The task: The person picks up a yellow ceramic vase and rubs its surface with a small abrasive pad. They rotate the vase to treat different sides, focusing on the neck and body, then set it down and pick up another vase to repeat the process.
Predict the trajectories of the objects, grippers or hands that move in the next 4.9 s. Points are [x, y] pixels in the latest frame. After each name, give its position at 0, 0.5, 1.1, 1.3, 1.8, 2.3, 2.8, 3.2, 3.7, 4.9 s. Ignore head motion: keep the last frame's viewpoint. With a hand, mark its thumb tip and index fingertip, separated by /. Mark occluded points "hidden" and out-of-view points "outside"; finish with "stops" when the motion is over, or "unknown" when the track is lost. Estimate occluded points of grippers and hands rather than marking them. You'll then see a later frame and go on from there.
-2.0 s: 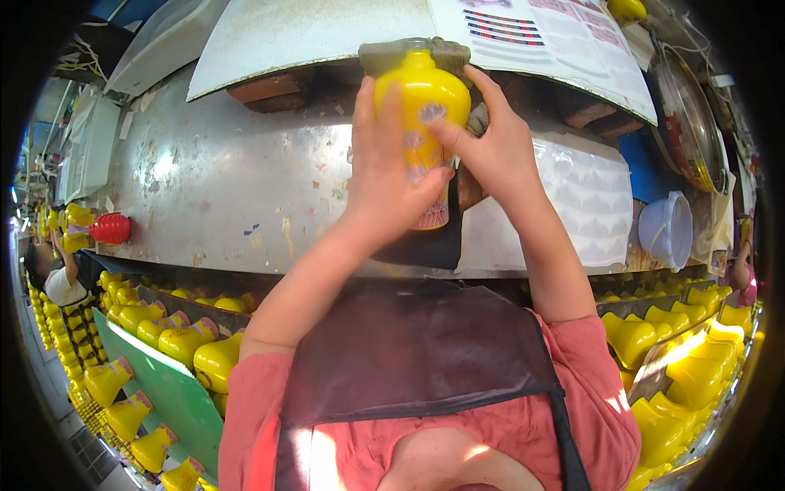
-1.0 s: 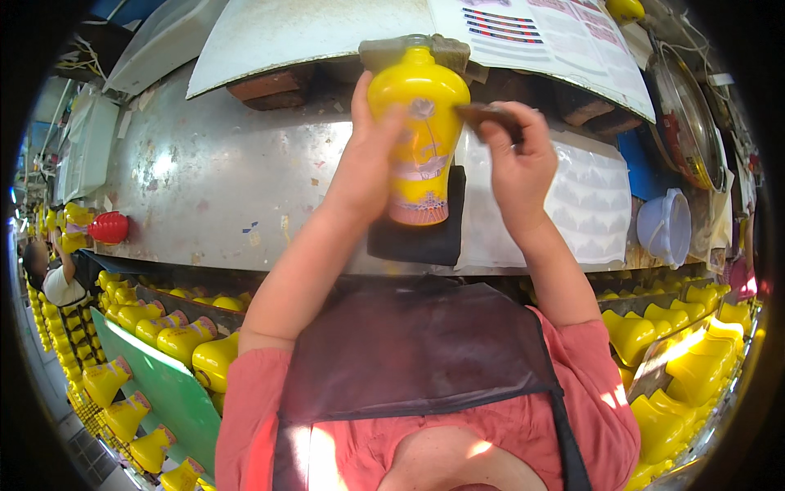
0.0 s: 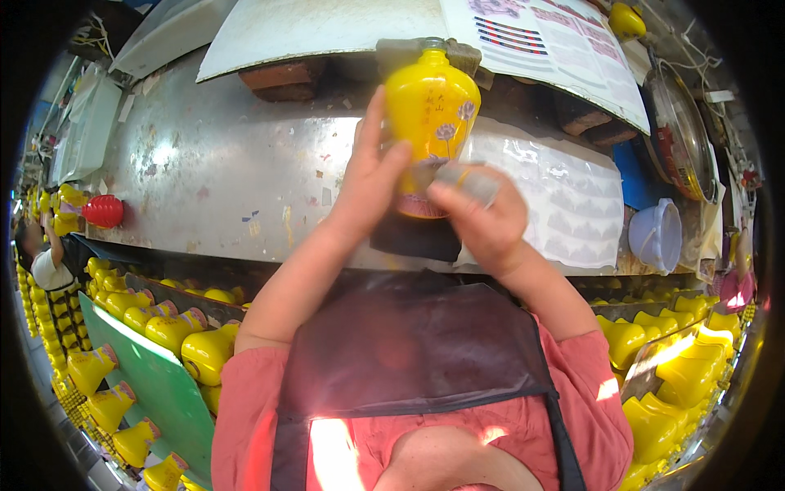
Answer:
flat brown scraper pad: [439, 176] [456, 168] [472, 213] [486, 196] [458, 93] [466, 43] [460, 44] [451, 127] [473, 66] [425, 194]
left hand: [406, 141]/[378, 90] [414, 152]/[380, 100] [419, 152]/[402, 101] [421, 153]/[409, 108] [429, 142]/[382, 77] [412, 76]/[416, 64] [435, 77]/[423, 64] [423, 81]/[420, 66] [421, 92]/[416, 69] [407, 69]/[420, 65]
right hand: [449, 189]/[440, 176] [468, 185]/[460, 164] [451, 160]/[476, 108] [478, 157]/[481, 127] [461, 95]/[461, 62] [461, 44]/[457, 22] [472, 54]/[460, 38] [460, 141]/[454, 110] [480, 65]/[486, 39] [447, 206]/[431, 198]

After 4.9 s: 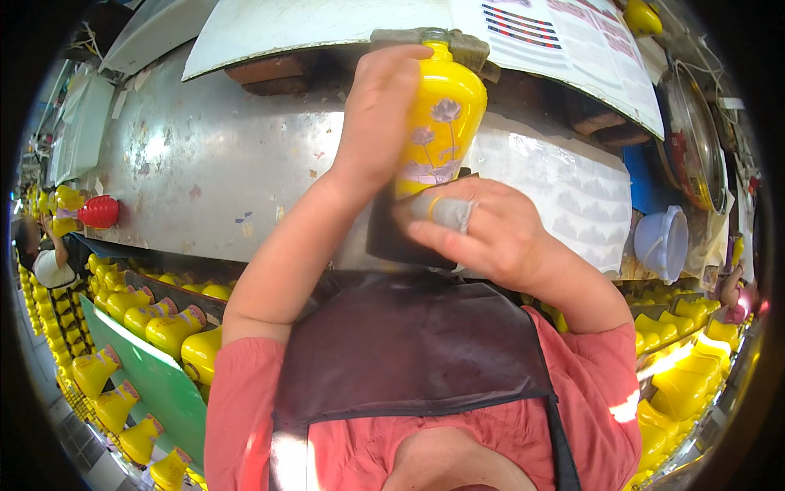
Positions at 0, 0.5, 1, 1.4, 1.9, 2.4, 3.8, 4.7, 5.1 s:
flat brown scraper pad: [423, 203] [470, 161] [471, 130] [452, 74] [439, 192] [493, 132] [444, 41] [470, 137] [448, 163]
left hand: [405, 63]/[420, 57] [389, 76]/[400, 55] [441, 146]/[389, 64] unknown
right hand: [446, 215]/[429, 209] [477, 173]/[478, 163] [481, 126]/[498, 100] [459, 80]/[458, 57] [458, 220]/[448, 219] [487, 152]/[498, 143] [448, 36]/[447, 11] [417, 206]/[409, 194] [445, 211]/[435, 194]

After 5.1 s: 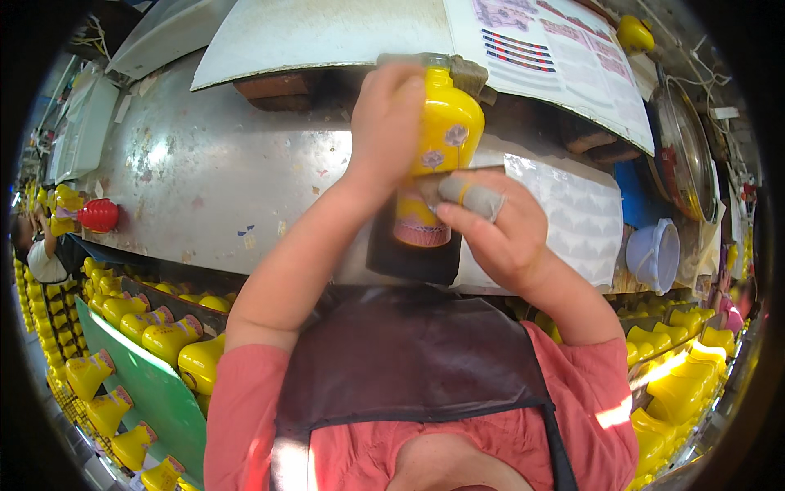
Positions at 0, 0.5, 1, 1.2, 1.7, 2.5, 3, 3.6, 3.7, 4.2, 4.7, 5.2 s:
flat brown scraper pad: [448, 183] [475, 119] [491, 153] [465, 174] [444, 191] [488, 166] [477, 153] [466, 80] [464, 77] [512, 201] [493, 208] [537, 134]
left hand: [412, 78]/[414, 71] [430, 140]/[405, 80] [447, 183]/[387, 99] [424, 165]/[383, 99] [411, 147]/[376, 100] [414, 145]/[382, 98] [432, 163]/[382, 98] [443, 112]/[419, 83] [430, 102]/[419, 82] [367, 89]/[428, 92] [420, 132]/[408, 103] [430, 166]/[373, 90]
right hand: [444, 228]/[435, 212] [478, 120]/[489, 93] [489, 149]/[514, 129] [460, 179]/[477, 152] [457, 214]/[462, 214] [476, 169]/[499, 152] [476, 150]/[494, 128] [464, 71]/[468, 60] [460, 68]/[467, 59] [512, 143]/[498, 135] [479, 150]/[465, 148] [548, 83]/[545, 74]

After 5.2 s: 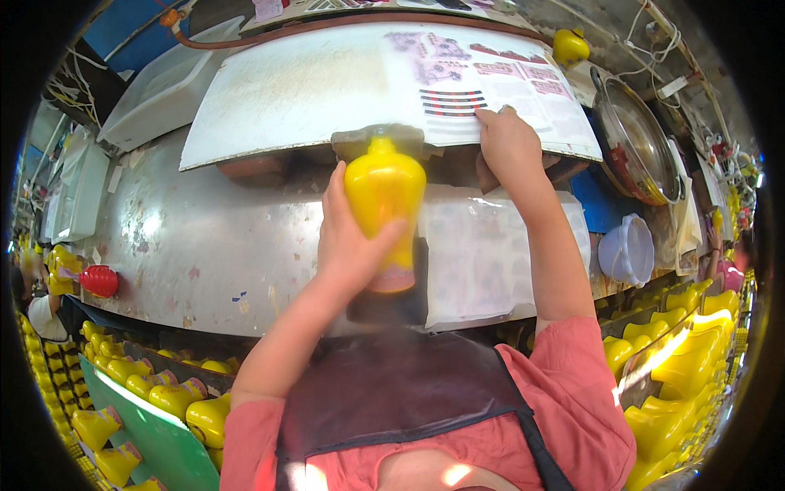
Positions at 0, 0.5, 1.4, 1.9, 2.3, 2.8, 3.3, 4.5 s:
yellow ceramic vase with floral decals: [386, 211] [387, 211] [377, 218] [382, 215] [387, 213] [391, 233] [393, 248] [395, 255]
flat brown scraper pad: [486, 174] [486, 194] [480, 224] [449, 209] [435, 212] [452, 265] [452, 273] [473, 273]
red and blue decal strip: [453, 114] [461, 129] [402, 171] [392, 152] [400, 153] [414, 189] [413, 209] [402, 223]
left hand: [390, 224]/[333, 164] [399, 228]/[339, 168] [380, 166]/[394, 176] [380, 146]/[386, 155] [372, 151]/[370, 155] [372, 190]/[367, 188] [374, 204]/[369, 205] [376, 212]/[374, 212]
right hand: [487, 125]/[485, 117] [482, 142]/[473, 160] [427, 142]/[423, 157] [415, 137]/[408, 150] [413, 152]/[418, 163] [427, 195]/[434, 194] [434, 197]/[436, 200] [422, 221]/[412, 189]

